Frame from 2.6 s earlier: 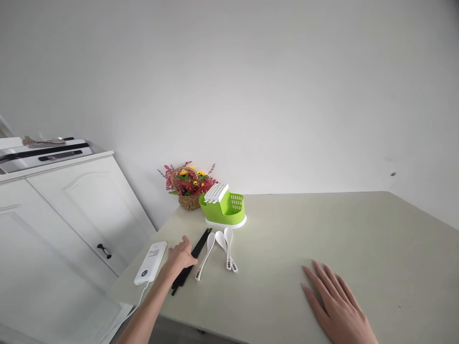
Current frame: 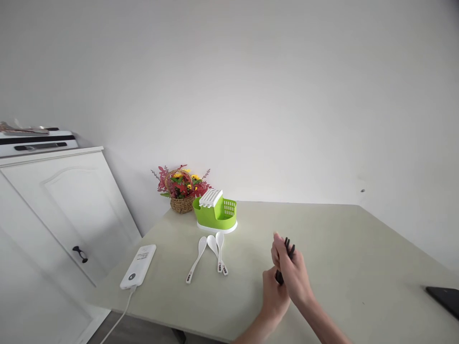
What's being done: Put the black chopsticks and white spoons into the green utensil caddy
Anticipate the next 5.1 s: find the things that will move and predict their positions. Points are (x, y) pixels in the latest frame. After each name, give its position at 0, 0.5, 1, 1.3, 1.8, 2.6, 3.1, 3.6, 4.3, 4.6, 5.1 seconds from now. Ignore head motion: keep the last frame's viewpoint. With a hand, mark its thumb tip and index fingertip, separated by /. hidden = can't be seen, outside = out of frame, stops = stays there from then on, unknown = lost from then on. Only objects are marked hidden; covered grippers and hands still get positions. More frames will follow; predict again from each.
pair of black chopsticks: (283, 262) (276, 266) (265, 268) (261, 269) stops
pair of black chopsticks: (285, 262) (278, 266) (266, 268) stops
pair of black chopsticks: (286, 263) (278, 267) (267, 269) (267, 270) (272, 270) stops
white spoon: (219, 250) (219, 250) (219, 250) (219, 250) (219, 250) (219, 248) (219, 246) (242, 245) (311, 260) (304, 276) (304, 268)
white spoon: (217, 253) (217, 253) (217, 253) (217, 253) (217, 253) (213, 248) (211, 247) (236, 249) (288, 266) (294, 263) (302, 262)
white spoon: (198, 258) (198, 258) (198, 258) (198, 258) (198, 258) (201, 253) (206, 248) (232, 250) (281, 265) (289, 261) (297, 262)
left hand: (296, 276)/(286, 285) (284, 295)/(278, 275) (274, 306)/(268, 275) (278, 302)/(268, 273) (263, 296)/(257, 270) (215, 260)/(206, 247) (205, 262)/(207, 254) (227, 265)/(234, 253) (282, 277)/(285, 269) (289, 266)/(293, 267) (296, 270)/(300, 265)
right hand: (274, 237)/(285, 260) (272, 231)/(278, 249) (259, 239)/(263, 237) (265, 245)/(265, 239) (281, 271)/(280, 263) (287, 280)/(283, 277) (286, 279)/(281, 278) (286, 275)/(282, 273) (314, 250)/(316, 241) (307, 259)/(303, 249) (302, 254)/(300, 243)

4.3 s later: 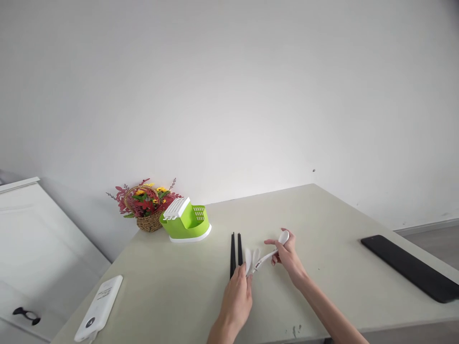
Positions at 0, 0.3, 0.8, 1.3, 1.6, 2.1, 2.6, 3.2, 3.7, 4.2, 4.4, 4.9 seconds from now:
green utensil caddy: (186, 223) (186, 223) (186, 223) (186, 223) (186, 223) (188, 224) (226, 214) (249, 216) stops
pair of black chopsticks: (232, 263) (232, 263) (232, 263) (232, 263) (232, 263) (232, 263) (232, 263) (232, 263) (232, 263) (232, 263) (232, 263) (230, 273)
white spoon: (273, 251) (272, 267) (272, 260) (277, 266) (281, 270) stops
white spoon: (254, 264) (259, 258) (267, 255) (271, 259) (270, 269) stops
white spoon: (247, 265) (255, 258) (264, 256) (266, 258) (263, 274) stops
left hand: (250, 276)/(254, 267) (255, 263)/(260, 262) (264, 264)/(268, 258) (269, 267)/(272, 257) (244, 243)/(246, 238) (178, 212)/(178, 206) (227, 198)/(223, 194) (234, 202)/(234, 196) (223, 250)/(223, 257) (231, 266)/(228, 274) (230, 273)/(229, 277) (230, 276)/(229, 276)
right hand: (275, 241)/(277, 231) (272, 250)/(270, 241) (269, 246)/(267, 235) unknown

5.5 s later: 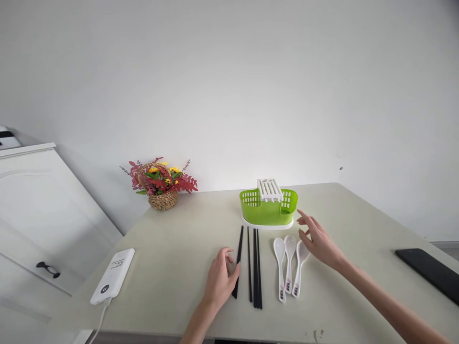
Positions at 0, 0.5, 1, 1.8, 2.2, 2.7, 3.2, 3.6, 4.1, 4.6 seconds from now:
pair of black chopsticks: (239, 261) (232, 257) (226, 244) (245, 249) (248, 245) (250, 243) (252, 243) (258, 170) (256, 190) (255, 187)
left hand: (238, 264)/(234, 254) (233, 258)/(236, 254) (225, 245)/(228, 248) (245, 255)/(246, 255) (248, 258)/(249, 259) (250, 264)/(253, 265) (250, 266)/(253, 268) (246, 266)/(251, 272) stops
right hand: (300, 229)/(296, 211) (285, 251)/(278, 225) (268, 255)/(257, 240) (239, 229)/(242, 236) (243, 225)/(257, 239) (247, 228)/(258, 244) (246, 218)/(252, 229) (257, 152)/(262, 160) (253, 172)/(255, 176) (251, 205)/(251, 208)

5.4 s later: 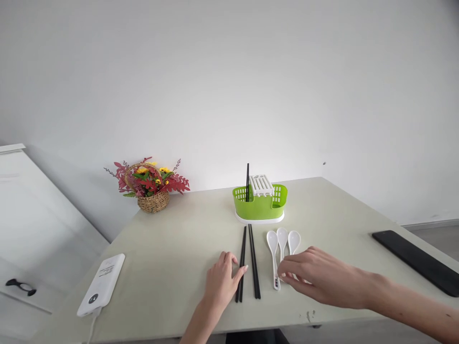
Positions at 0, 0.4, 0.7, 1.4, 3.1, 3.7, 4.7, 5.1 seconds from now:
pair of black chopsticks: (242, 262) (224, 259) (229, 257) (247, 258) (246, 187) stops
pair of black chopsticks: (254, 262) (254, 262) (254, 262) (254, 262) (254, 262) (254, 262) (238, 269) (241, 274)
left hand: (241, 265)/(236, 267) (211, 281)/(220, 276) (224, 273)/(228, 279) (245, 270)/(248, 272) (243, 277)/(245, 273) (241, 273)/(245, 279) (227, 262)/(229, 269) (228, 263)/(231, 268)
right hand: (286, 274)/(288, 286) (296, 274)/(299, 287) (293, 271)/(299, 285) (243, 249)/(246, 254) (239, 168)/(242, 164) (249, 247)/(255, 251) (240, 264)/(237, 266) (240, 261)/(241, 265)

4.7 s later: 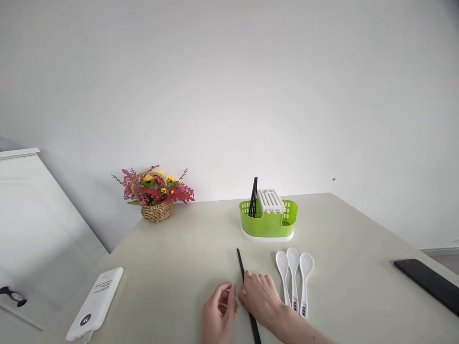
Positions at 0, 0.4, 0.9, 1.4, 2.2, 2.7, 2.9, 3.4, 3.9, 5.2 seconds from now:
pair of black chopsticks: (247, 293) (250, 300) (259, 301) (258, 292) (244, 258) (241, 249) (237, 243) (236, 188) (248, 194) (249, 195)
left hand: (236, 285)/(238, 292) (238, 287)/(239, 291) (239, 282)/(242, 288) (242, 262)/(246, 272) (233, 244)/(232, 253) (229, 237)/(228, 242) (220, 229)/(217, 234) (236, 183)/(230, 184) (256, 186)/(247, 188) (231, 270)/(231, 281)
right hand: (248, 287)/(245, 289) (249, 284)/(250, 288) (251, 279)/(255, 296) (250, 284)/(256, 300) (280, 272)/(273, 290) (280, 260)/(272, 278) (288, 260)/(278, 275) (331, 256)/(324, 266) (321, 263)/(319, 276) (315, 254)/(312, 252)

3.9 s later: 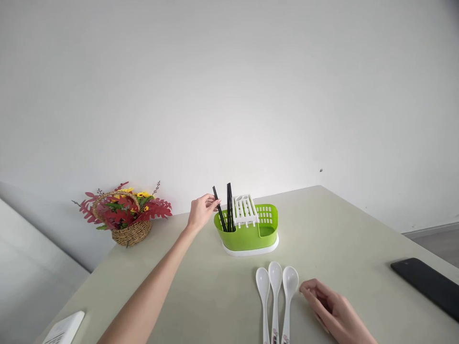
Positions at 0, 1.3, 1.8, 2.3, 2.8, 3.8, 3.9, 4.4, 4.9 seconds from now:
white spoon: (288, 301) (288, 301) (295, 314) (245, 251) (222, 228) (228, 231) stops
left hand: (225, 200)/(219, 203) (197, 313)/(202, 323) (193, 331)/outside (192, 335)/outside (195, 333)/outside (196, 335)/outside (200, 331)/outside (277, 281)/(268, 265) (295, 270)/(287, 263)
right hand: (302, 290)/(303, 303) (298, 274)/(297, 268) (294, 285)/(299, 294) (260, 232)/(263, 227) (228, 223)/(220, 225) (298, 285)/(289, 270) (317, 294)/(308, 278) (325, 294)/(320, 279) (328, 294)/(321, 281)

